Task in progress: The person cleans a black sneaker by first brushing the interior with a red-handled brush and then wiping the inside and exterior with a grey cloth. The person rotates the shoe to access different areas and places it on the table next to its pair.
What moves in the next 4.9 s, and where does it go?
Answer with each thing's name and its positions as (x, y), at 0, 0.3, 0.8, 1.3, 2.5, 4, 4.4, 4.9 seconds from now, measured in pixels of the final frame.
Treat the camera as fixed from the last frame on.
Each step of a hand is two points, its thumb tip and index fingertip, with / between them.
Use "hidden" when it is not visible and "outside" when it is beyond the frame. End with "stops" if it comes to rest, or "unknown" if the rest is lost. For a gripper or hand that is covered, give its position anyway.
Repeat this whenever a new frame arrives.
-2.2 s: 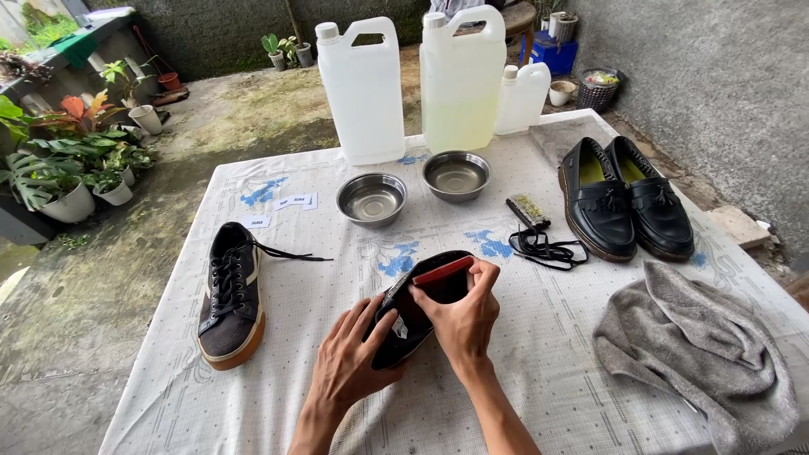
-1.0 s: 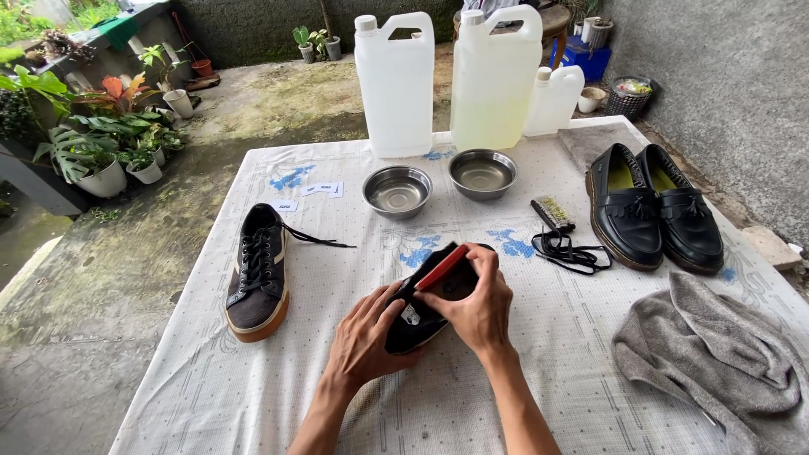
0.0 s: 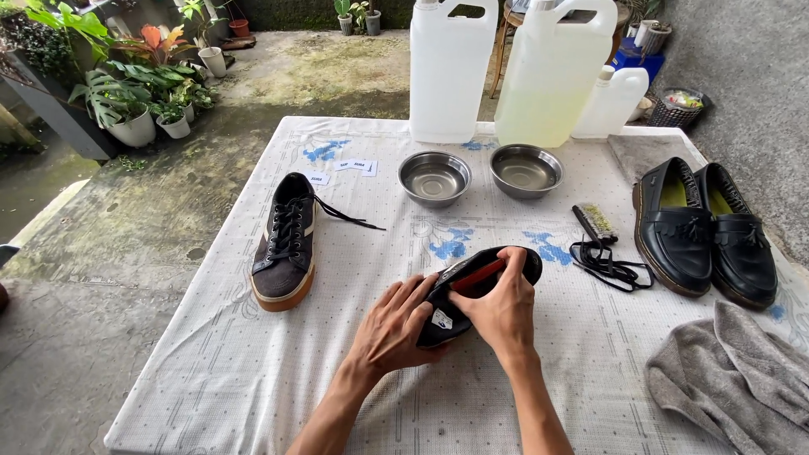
red-handled shoe brush: (477, 273) (474, 273) (478, 271) (492, 263) (477, 262) (470, 257) (460, 256) (473, 256)
left hand: (447, 345)/(431, 306) (446, 345)/(434, 306) (443, 348)/(435, 305) (440, 343)/(432, 310) (442, 343)/(433, 298) (447, 324)/(426, 268) (438, 317)/(427, 271) (432, 310)/(427, 273)
right hand: (446, 295)/(497, 261) (447, 298)/(493, 259) (449, 292)/(497, 262) (458, 279)/(511, 255) (452, 290)/(494, 237) (446, 278)/(482, 235) (438, 282)/(474, 233) (447, 280)/(487, 238)

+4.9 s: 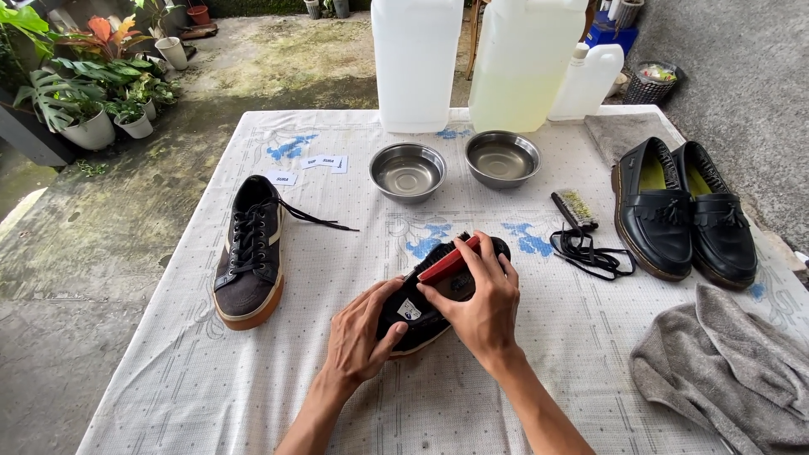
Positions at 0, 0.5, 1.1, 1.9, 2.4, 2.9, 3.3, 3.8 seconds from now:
unlaced black sneaker: (426, 305) (429, 303) (427, 304) (434, 308) (434, 308) (440, 311) (444, 310) (440, 297)
red-handled shoe brush: (446, 259) (462, 250) (454, 253) (473, 257) (464, 256) (448, 272) (451, 276) (486, 264)
left hand: (405, 322)/(399, 280) (412, 330)/(405, 285) (412, 334)/(405, 288) (423, 344)/(411, 294) (425, 345)/(412, 295) (431, 352)/(417, 297) (439, 355)/(424, 301) (428, 344)/(414, 296)
right hand: (420, 286)/(460, 240) (432, 276)/(478, 235) (423, 282)/(459, 235) (439, 275)/(478, 250) (438, 280)/(473, 241) (425, 310)/(451, 257) (429, 306)/(464, 260) (482, 280)/(508, 245)

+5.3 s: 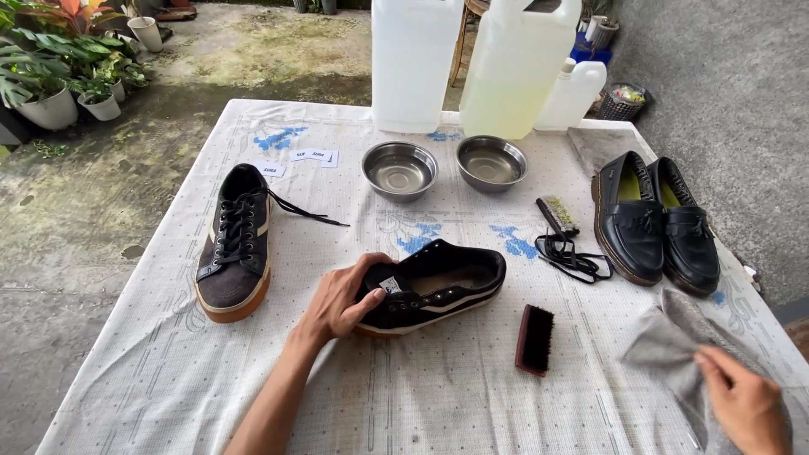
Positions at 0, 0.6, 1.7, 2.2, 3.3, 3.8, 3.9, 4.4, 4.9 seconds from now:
unlaced black sneaker: (423, 289) (411, 291) (411, 297) stops
grey cloth: (695, 354) (493, 256) (496, 296) (484, 288) (486, 293) (491, 290) (481, 271) (461, 262) (464, 291)
left hand: (381, 289)/(390, 262) (378, 296)/(385, 261) (382, 294)/(390, 251) (382, 294)/(387, 240) (383, 304)/(389, 242) (384, 302)/(390, 239) (385, 302)/(391, 239) (386, 299)/(396, 246) (388, 297)/(398, 248)
right hand: (699, 366)/(697, 349) (491, 230)/(489, 231) (441, 258)/(403, 253) (411, 255)/(411, 239) (457, 248)/(449, 250) (466, 283)/(458, 292) (467, 243)/(444, 240) (448, 229)/(454, 212) (427, 294)/(407, 251)

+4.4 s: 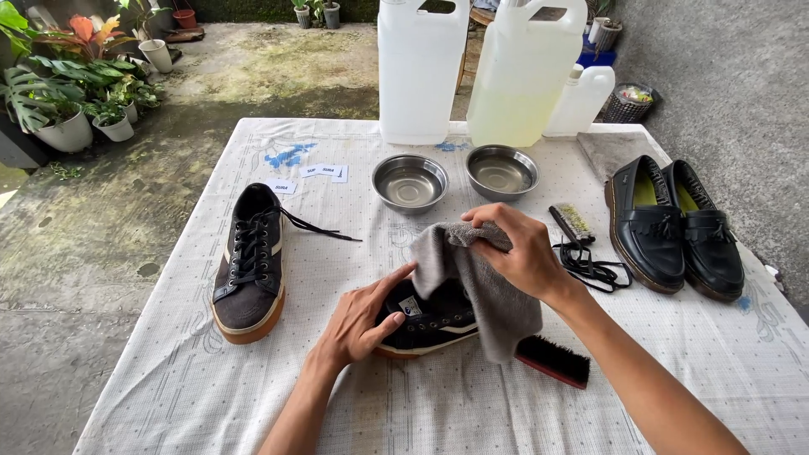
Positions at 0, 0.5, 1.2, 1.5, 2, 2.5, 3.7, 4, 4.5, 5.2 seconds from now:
grey cloth: (480, 281) (485, 310) (484, 303) (488, 310) (482, 286) (482, 289) (464, 293) (478, 291) (486, 304) (475, 273)
left hand: (405, 319)/(413, 264) (407, 318)/(415, 266) (403, 321)/(415, 270) (407, 314)/(418, 265) (407, 313)/(414, 270) (408, 318)/(420, 268) (422, 355)/(416, 273) stops
right hand: (465, 245)/(470, 228) (446, 312)/(423, 268) (440, 270)/(437, 265) (437, 284)/(447, 267) (464, 295)/(436, 245) (495, 293)/(469, 267) (458, 331)/(446, 275) (487, 285)/(474, 283) (466, 288)/(434, 270) (461, 254)/(463, 248)

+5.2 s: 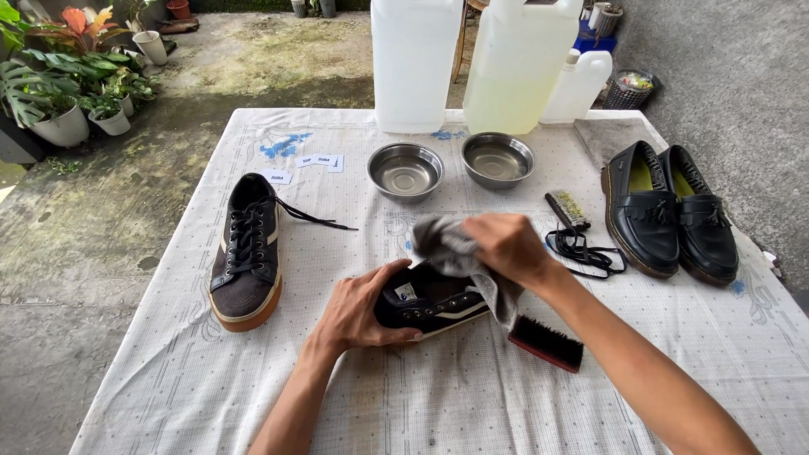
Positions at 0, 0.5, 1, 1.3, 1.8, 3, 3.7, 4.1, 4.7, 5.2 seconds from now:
unlaced black sneaker: (427, 301) (431, 302) (431, 302) (431, 300) (432, 299) (431, 300) (431, 301) (426, 294) (410, 297) (406, 298)
grey cloth: (470, 259) (473, 278) (466, 270) (500, 252) (499, 266) (490, 280) (486, 258) (472, 292) (466, 292) (460, 278)
right hand: (456, 241)/(458, 234) (490, 277)/(463, 259) (483, 262)/(485, 252) (513, 247)/(510, 203) (533, 293)/(507, 275) (498, 297)/(498, 275) (503, 267)/(497, 261) (458, 317)/(450, 290) (472, 317)/(453, 299) (474, 301)/(454, 270)

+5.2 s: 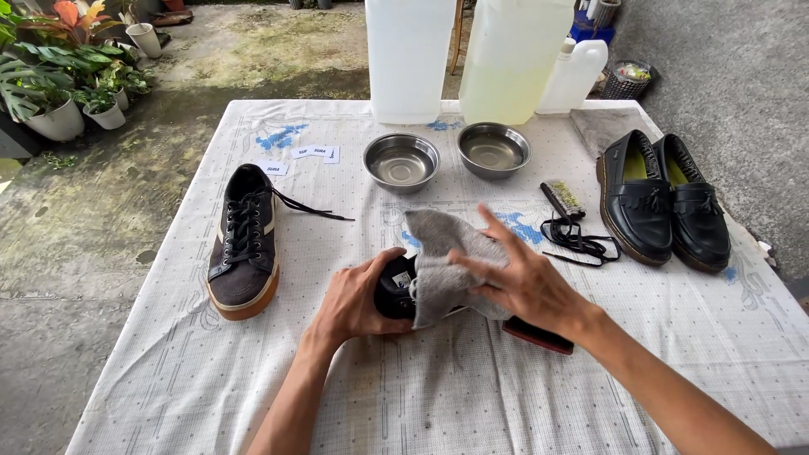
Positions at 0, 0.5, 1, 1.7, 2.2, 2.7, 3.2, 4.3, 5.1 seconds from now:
unlaced black sneaker: (402, 286) (405, 286) (421, 276) (414, 276) (419, 284) (425, 287) (427, 286) (444, 289) (437, 290)
grey cloth: (455, 265) (461, 270) (468, 284) (456, 293) (488, 270) (496, 269) (489, 285) (694, 334) (698, 348)
left hand: (413, 331)/(404, 251) (411, 330)/(404, 249) (414, 330)/(404, 250) (410, 332)/(409, 249) (409, 331)/(409, 250) (411, 331)/(408, 251) (412, 334)/(410, 253) (454, 283)/(444, 239) (415, 260)/(427, 234)
right hand: (469, 288)/(449, 257) (473, 286)/(437, 299) (464, 300)/(426, 302) (455, 320)/(429, 316) (499, 286)/(477, 287) (509, 282)/(497, 292) (491, 310)/(472, 305) (685, 328)/(685, 268) (498, 276)/(493, 262)

